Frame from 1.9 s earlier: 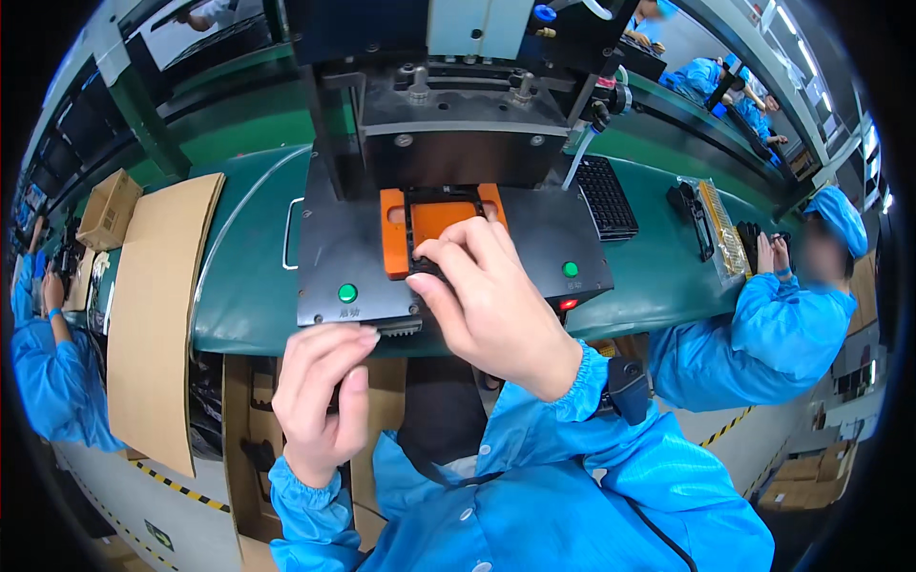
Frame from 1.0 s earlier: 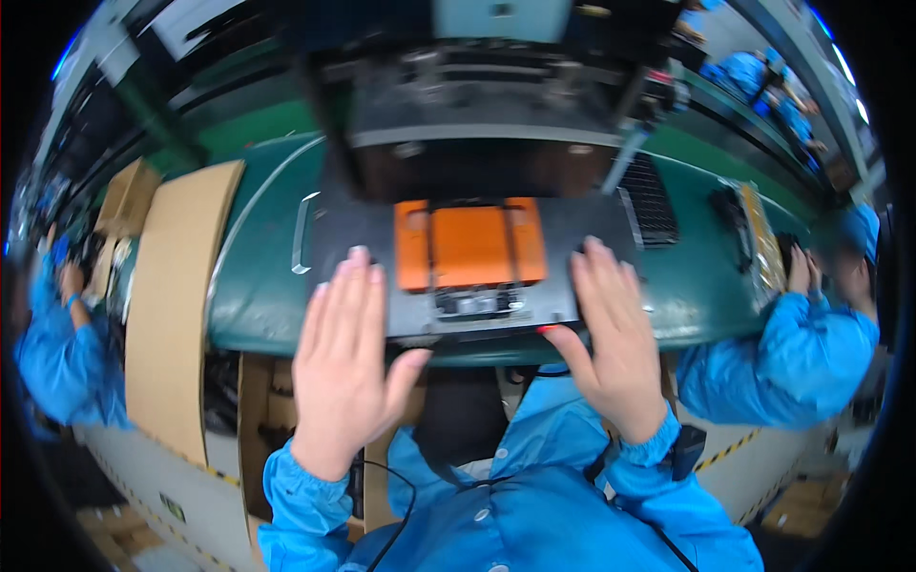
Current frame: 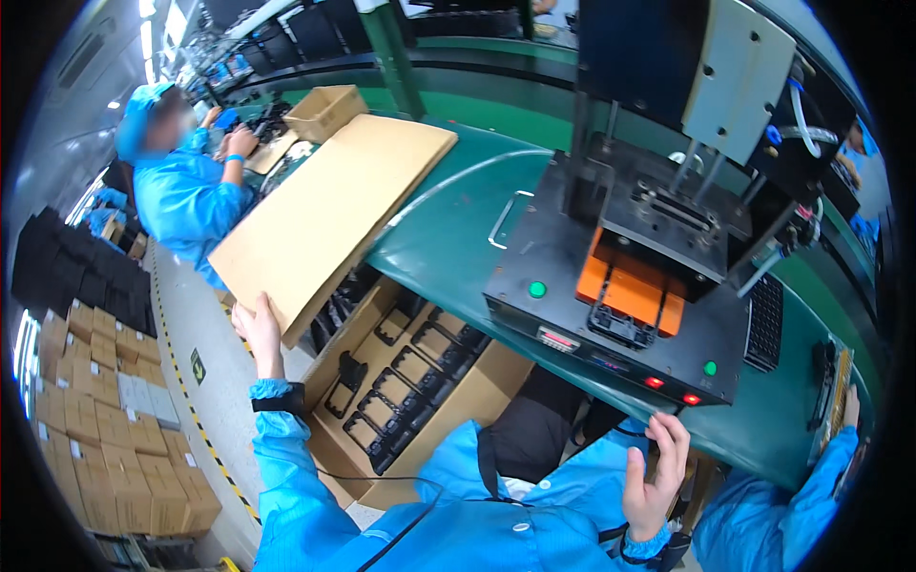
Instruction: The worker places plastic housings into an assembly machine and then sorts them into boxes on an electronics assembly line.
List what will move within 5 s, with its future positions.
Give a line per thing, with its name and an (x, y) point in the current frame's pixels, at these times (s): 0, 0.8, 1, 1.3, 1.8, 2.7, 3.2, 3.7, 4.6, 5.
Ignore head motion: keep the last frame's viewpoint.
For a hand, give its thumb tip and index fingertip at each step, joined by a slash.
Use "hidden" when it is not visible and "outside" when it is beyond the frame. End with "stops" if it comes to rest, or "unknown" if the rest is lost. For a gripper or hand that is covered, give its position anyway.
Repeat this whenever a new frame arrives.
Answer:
black plastic housing: (628, 306) (628, 306) (628, 306) (628, 306) (628, 306) (628, 306) (627, 289) (626, 282) (400, 411) (403, 362)
cardboard sheet: (326, 212) (385, 476) (414, 472) (359, 417) (400, 381) stops
left hand: (255, 296)/(243, 299) (271, 559)/(266, 534) (311, 539)/(312, 521) (316, 506)/(308, 494) (358, 457)/(333, 439) (458, 371)/(468, 360) (590, 350)/(619, 311) (584, 333)/(620, 301) (293, 499)/(289, 485) (362, 354)/(368, 355)
right hand: (635, 452)/(652, 422) (549, 472)/(549, 438) (565, 417)/(573, 388) (491, 391)/(494, 365) (490, 423)/(486, 414) (694, 443)/(687, 429) (763, 286)/(761, 281) (758, 276)/(756, 272) (768, 271)/(770, 270) (803, 330)/(802, 323)

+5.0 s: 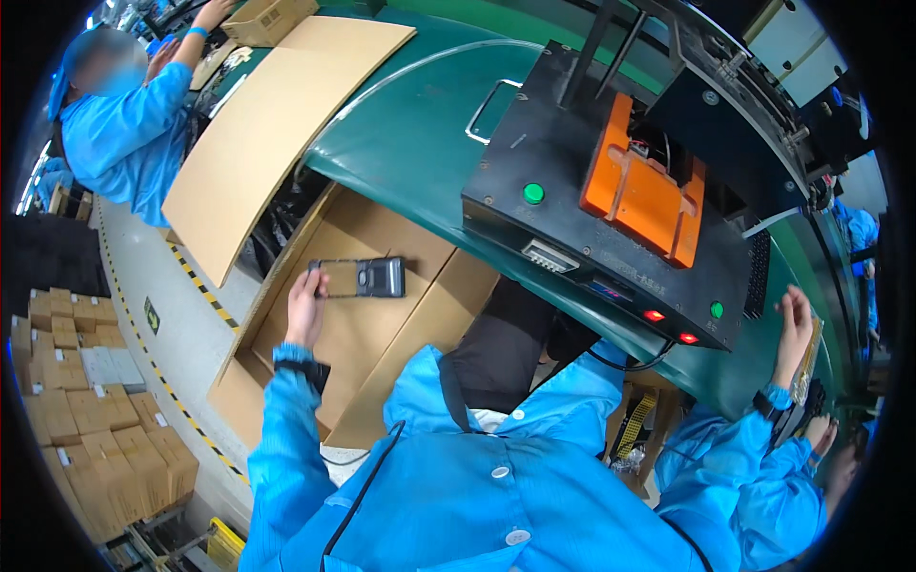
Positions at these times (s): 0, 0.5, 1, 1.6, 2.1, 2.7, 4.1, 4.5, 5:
black plastic housing: (362, 277) (405, 252) hidden hidden hidden hidden hidden hidden hidden
black plastic housing: (795, 342) (795, 342) (793, 347) (754, 366) (752, 366) (759, 367) (654, 202) (644, 221) (643, 225)
left hand: (316, 271)/(324, 270) (405, 251)/(391, 233) (418, 255)/(408, 237) (419, 267)/(406, 248) (422, 265)/(407, 249) (400, 267)/(396, 248) (590, 195)/(611, 176) (607, 212)/(624, 159) (507, 226)/(509, 167)
right hand: (788, 297)/(787, 289) (767, 422)/(769, 415) (766, 367)/(767, 365) (765, 370)/(765, 367) (767, 365)/(772, 358) (721, 398)/(736, 389) (595, 243)/(622, 211) (619, 246)/(671, 203) (740, 304)/(745, 285)

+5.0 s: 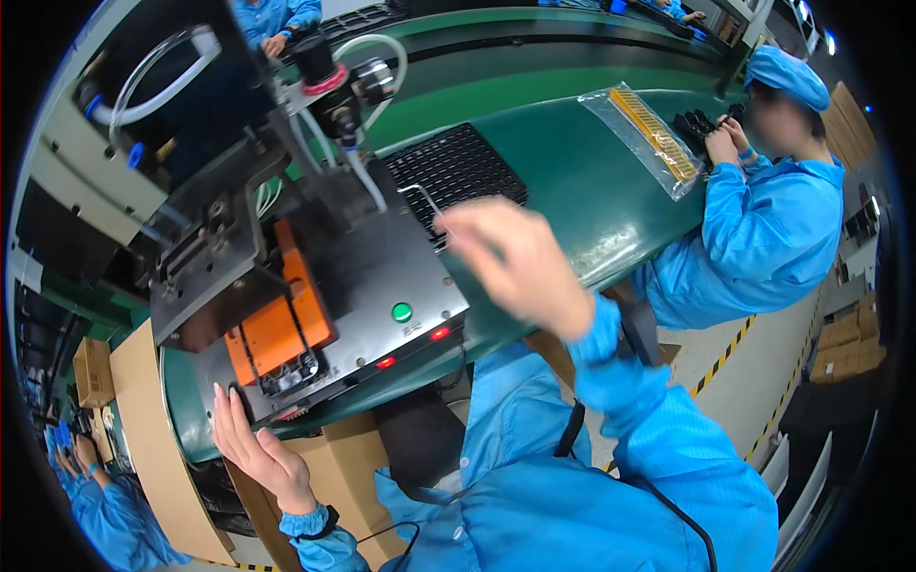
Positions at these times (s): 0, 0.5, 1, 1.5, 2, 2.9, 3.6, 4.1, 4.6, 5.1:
black plastic housing: (281, 350) (281, 350) (281, 350) (281, 350) (281, 350) (287, 514) hidden hidden hidden hidden
left hand: (255, 428)/(228, 392) (251, 430)/(229, 396) (264, 422)/(243, 388) (344, 420)/(329, 412) (335, 384)/(310, 357) outside (278, 461)/(271, 467) (325, 440)/(318, 429) (341, 429)/(310, 420) (348, 437)/(312, 420)
right hand: (452, 252)/(443, 230) (450, 143)/(446, 142) (492, 126)/(489, 123) (599, 198)/(597, 190) (603, 201)/(601, 194) (606, 200)/(600, 199) (575, 209)/(572, 206) stops

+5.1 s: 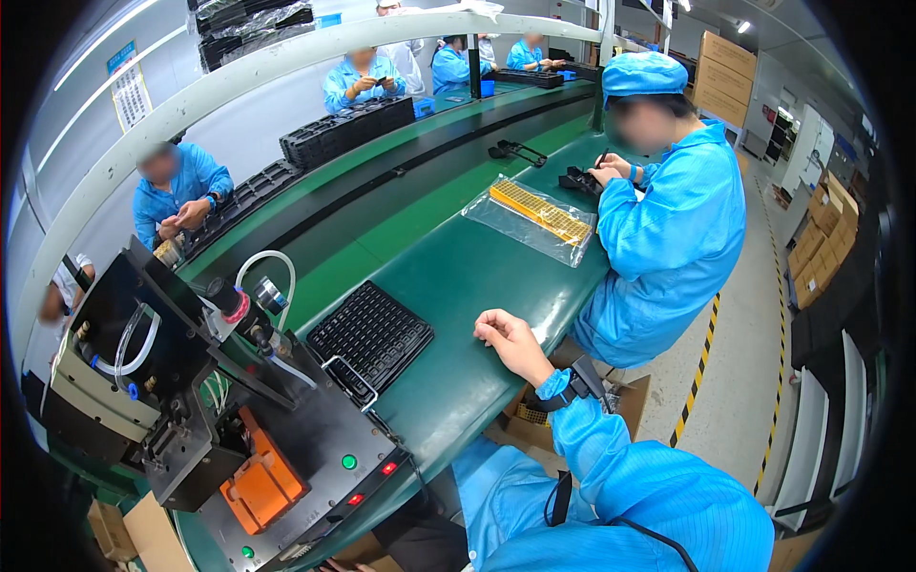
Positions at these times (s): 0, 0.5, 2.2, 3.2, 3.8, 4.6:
black plastic housing: (517, 153) (517, 153) (517, 153) (483, 249) (489, 321) (489, 321)
right hand: (480, 326)/(476, 325) (483, 325)/(479, 325) (519, 195)/(518, 195) (505, 284)/(501, 277) (498, 307)/(497, 302) (496, 303)/(493, 295)

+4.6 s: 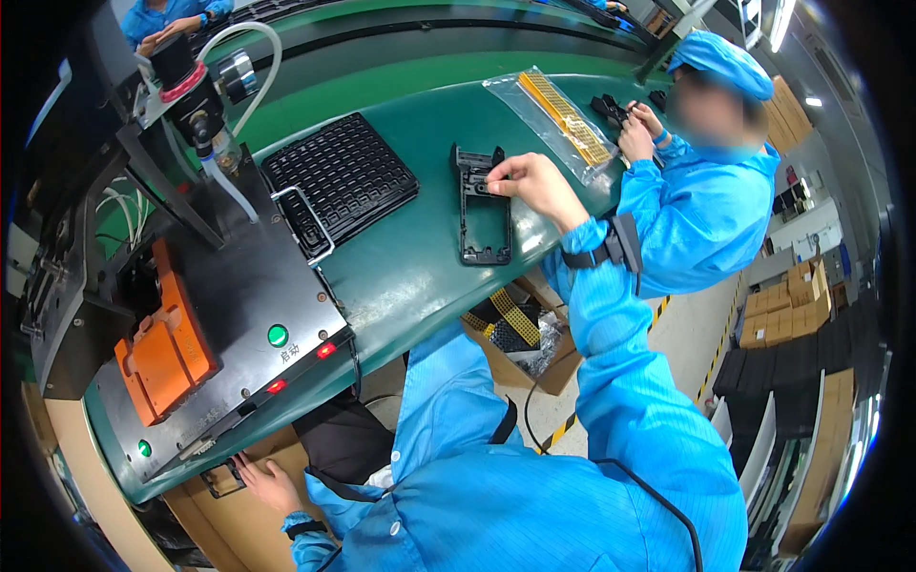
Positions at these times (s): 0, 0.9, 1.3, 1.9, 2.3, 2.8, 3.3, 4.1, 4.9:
black plastic housing: (482, 203) (482, 205) (360, 330) (153, 393) (159, 382) (175, 389) stops
left hand: (267, 465)/(237, 450) (252, 484)/(222, 469) (229, 530)/(175, 532) (178, 507)/(140, 491) (132, 407)/(122, 374) (162, 398)/(141, 353) (169, 454)/(140, 421) (163, 465)/(138, 432) (165, 472)/(136, 441)
right hand: (495, 186)/(494, 177) (475, 275)/(480, 252) (403, 472)/(380, 434) (192, 471)/(171, 435) (183, 435)/(166, 400) (187, 417)/(172, 327) (320, 413)/(287, 353) (418, 275)/(415, 267) (483, 81)/(494, 70)

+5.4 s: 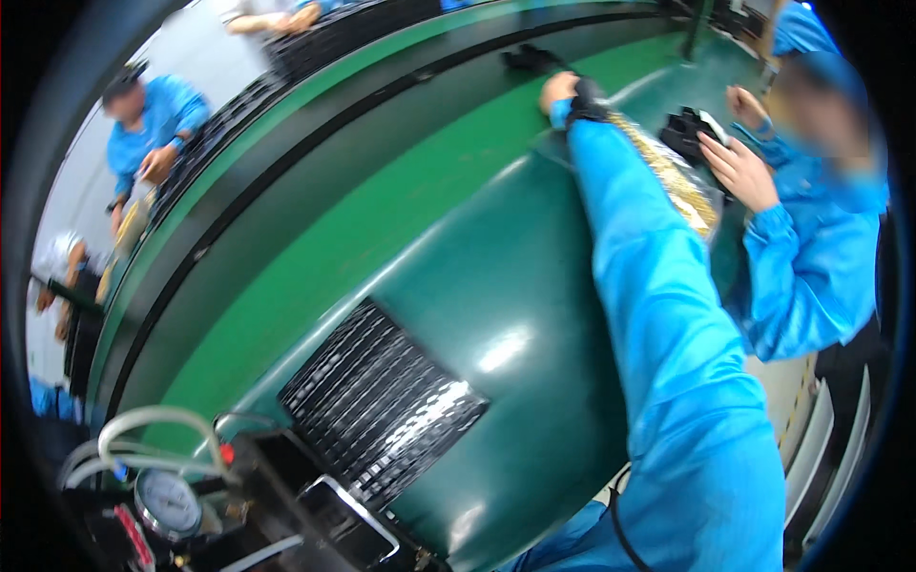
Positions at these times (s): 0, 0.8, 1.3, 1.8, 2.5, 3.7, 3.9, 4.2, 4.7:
black plastic housing: (541, 63) (549, 367) (558, 370) stops
right hand: (563, 72)/(569, 66) (563, 404)/(563, 376) (314, 394)/(314, 385) (357, 289)/(346, 285) (453, 308)/(442, 290) (562, 301)/(555, 292) (561, 301)/(556, 293) (554, 294)/(548, 279) (555, 290)/(545, 278)

